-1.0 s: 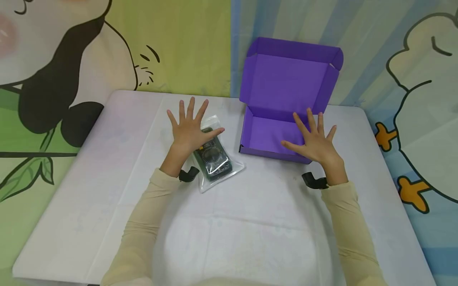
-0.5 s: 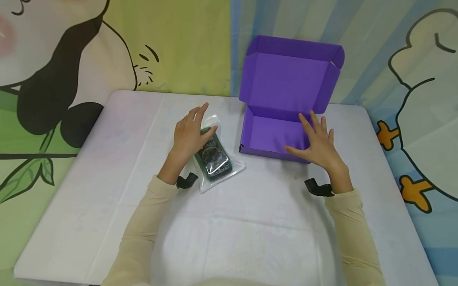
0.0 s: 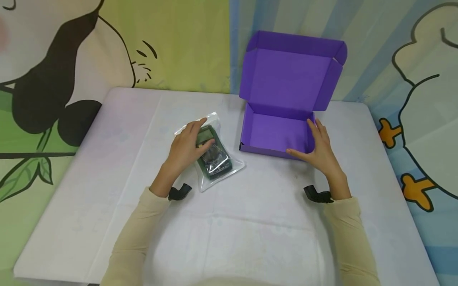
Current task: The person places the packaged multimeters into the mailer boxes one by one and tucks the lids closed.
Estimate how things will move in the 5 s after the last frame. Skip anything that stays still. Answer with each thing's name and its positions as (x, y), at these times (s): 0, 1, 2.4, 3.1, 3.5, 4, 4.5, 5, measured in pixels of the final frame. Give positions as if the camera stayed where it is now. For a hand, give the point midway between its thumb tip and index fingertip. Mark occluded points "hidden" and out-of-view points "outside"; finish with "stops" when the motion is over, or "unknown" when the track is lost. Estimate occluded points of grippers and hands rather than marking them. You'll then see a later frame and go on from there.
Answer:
multimeter in clear plastic bag: (211, 153) (211, 153) (214, 152) (214, 152) (213, 152) (213, 152) (220, 144) (232, 139)
left hand: (207, 130) (209, 144) (216, 160) (219, 160) (220, 161) (221, 160) (229, 150) (241, 145)
right hand: (299, 135) (303, 142) stops

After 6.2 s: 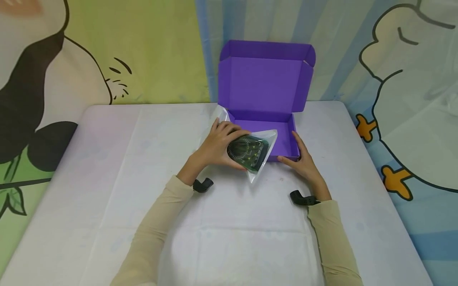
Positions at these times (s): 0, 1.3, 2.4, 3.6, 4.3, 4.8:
multimeter in clear plastic bag: (238, 145) (261, 128) (267, 131) (257, 136) stops
left hand: (246, 152) (271, 133) (278, 134) (268, 136) (267, 133) (269, 122)

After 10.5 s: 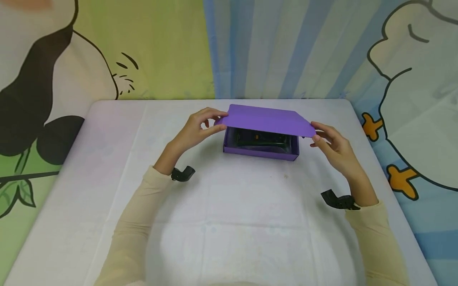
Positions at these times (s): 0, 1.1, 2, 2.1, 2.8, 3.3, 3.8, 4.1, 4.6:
left hand: (224, 122) (222, 142) (223, 152) (223, 153) (224, 156) stops
right hand: (311, 131) (304, 150) (298, 160) (298, 160) (297, 163) stops

